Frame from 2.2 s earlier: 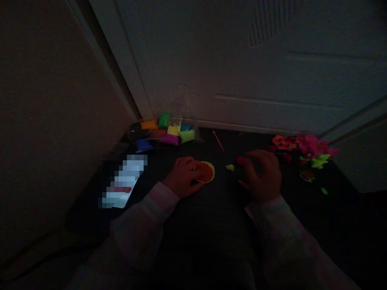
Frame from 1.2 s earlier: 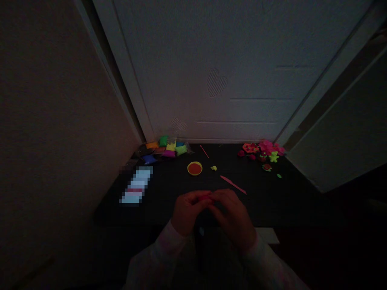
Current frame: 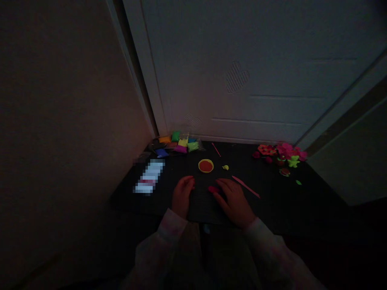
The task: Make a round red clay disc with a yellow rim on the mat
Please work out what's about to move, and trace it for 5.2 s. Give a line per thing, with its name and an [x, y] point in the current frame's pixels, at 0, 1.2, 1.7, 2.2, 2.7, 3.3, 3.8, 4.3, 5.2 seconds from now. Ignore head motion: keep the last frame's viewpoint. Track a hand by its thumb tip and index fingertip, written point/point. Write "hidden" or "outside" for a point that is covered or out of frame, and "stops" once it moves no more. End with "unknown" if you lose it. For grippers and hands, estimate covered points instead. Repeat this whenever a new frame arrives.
red clay lump / roll: [213, 189] hidden hidden hidden [222, 191] hidden hidden hidden hidden
left hand: [192, 180]/[193, 177] [183, 180]/[184, 177] [183, 180]/[184, 177] [186, 181]/[185, 177] stops
right hand: [214, 193]/[214, 181] [194, 219]/[191, 194] [193, 227]/[188, 199] [202, 202]/[199, 183] [221, 197]/[215, 187] [215, 175]/[217, 166] [209, 182]/[214, 167] [204, 185]/[207, 169] [193, 201]/[193, 182]

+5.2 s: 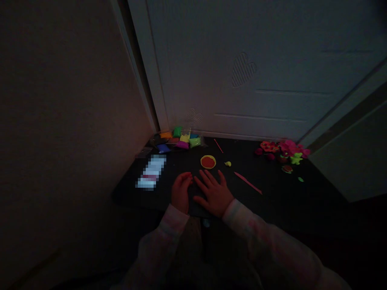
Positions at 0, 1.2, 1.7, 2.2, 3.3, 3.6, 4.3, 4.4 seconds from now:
pink plastic clay knife: [248, 183] [248, 183] [248, 183] [249, 178] [239, 193] stops
left hand: [190, 178]/[190, 174] [190, 178]/[189, 174] [223, 201]/[223, 183] [225, 194]/[229, 190] [224, 194]/[228, 187] [226, 194]/[229, 186] [225, 192]/[227, 189] [225, 193]/[227, 190]
right hand: [196, 196]/[195, 177] [236, 185]/[234, 172] [230, 197]/[226, 191] [248, 181]/[245, 183] [236, 199]/[232, 197] [236, 199]/[232, 196] [235, 199]/[232, 200] [235, 199]/[233, 200]

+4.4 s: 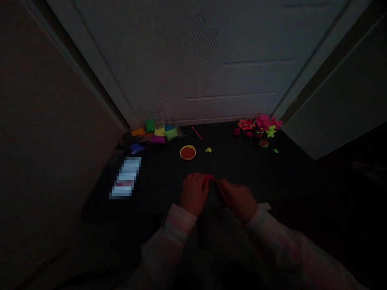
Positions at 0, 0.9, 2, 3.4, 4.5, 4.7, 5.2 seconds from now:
red clay lump / roll: [208, 178] [189, 177] [169, 169] [169, 169] [169, 168] [167, 169] [165, 170]
pink plastic clay knife: [218, 182] [232, 163] [236, 170] stops
left hand: [208, 181]/[209, 178] [189, 180]/[191, 176] [168, 171]/[169, 165] [165, 171]/[166, 166] [168, 175]/[170, 166] [165, 173]/[165, 165] [157, 171]/[155, 165]
right hand: [218, 185]/[217, 186] [234, 169]/[231, 166] [209, 171]/[204, 170] [207, 175]/[208, 175] [208, 171]/[208, 173] [208, 172]/[207, 170] [207, 178]/[207, 179]

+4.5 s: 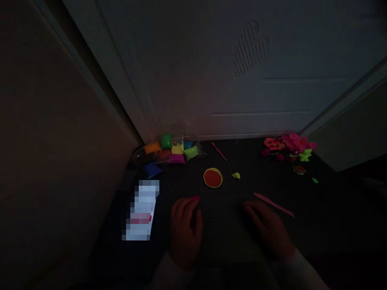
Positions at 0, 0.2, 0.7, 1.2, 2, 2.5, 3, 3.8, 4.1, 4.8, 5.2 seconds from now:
small red clay piece: hidden hidden [246, 218] [244, 215] hidden hidden [230, 214] stops
left hand: [197, 212]/[199, 200] [193, 209]/[192, 198] [183, 206]/[180, 197] [192, 211]/[191, 201] [194, 204]/[206, 191] [203, 202]/[217, 193] [234, 216]/[232, 211] [232, 215]/[227, 206] [234, 218]/[230, 208] [229, 211]/[230, 219] [235, 217]/[228, 213]
right hand: [246, 209]/[241, 207] [246, 210]/[240, 203] [246, 220]/[243, 218] [246, 219]/[241, 215] [214, 267]/[213, 225] [224, 236]/[215, 223] [236, 219]/[225, 207] [233, 222]/[228, 215] [235, 221]/[228, 215] [237, 219]/[229, 212] [239, 219]/[230, 213]

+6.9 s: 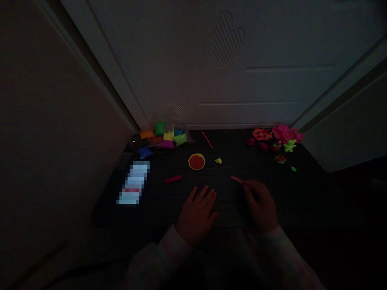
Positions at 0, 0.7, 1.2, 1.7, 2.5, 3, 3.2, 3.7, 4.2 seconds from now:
pink plastic clay knife: [244, 183] [244, 183] [247, 181] [247, 182] [218, 196] [219, 198] [218, 197] [216, 196] [216, 192]
left hand: [219, 216]/[219, 197] [221, 204]/[212, 184] [222, 205]/[214, 185] [210, 200]/[214, 194] [210, 196]/[212, 195] [203, 196]/[210, 190] [204, 196]/[209, 189] [210, 197]/[208, 195] [207, 195]/[208, 195]
right hand: [246, 189]/[243, 184] [244, 186]/[244, 180] [249, 185]/[246, 184] [248, 184]/[246, 184] [223, 204]/[217, 198] [222, 204]/[216, 198] [220, 202]/[214, 195] [219, 202]/[214, 198] [219, 199]/[215, 194]

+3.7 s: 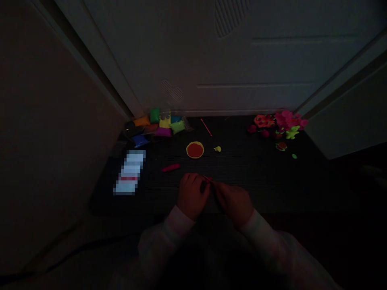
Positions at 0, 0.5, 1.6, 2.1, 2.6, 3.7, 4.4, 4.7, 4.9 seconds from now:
pink plastic clay knife: [215, 184] [215, 180] [239, 173] stops
left hand: [208, 184]/[206, 183] [206, 183]/[206, 183] [178, 178]/[178, 172] [177, 179]/[178, 176] [170, 170]/[175, 165] [155, 165]/[158, 162] [184, 166]/[183, 165] [181, 166]/[179, 163] [182, 167]/[179, 166]
right hand: [217, 189]/[213, 185] [218, 186]/[213, 182] [212, 181]/[211, 179] [208, 185]/[209, 184] stops

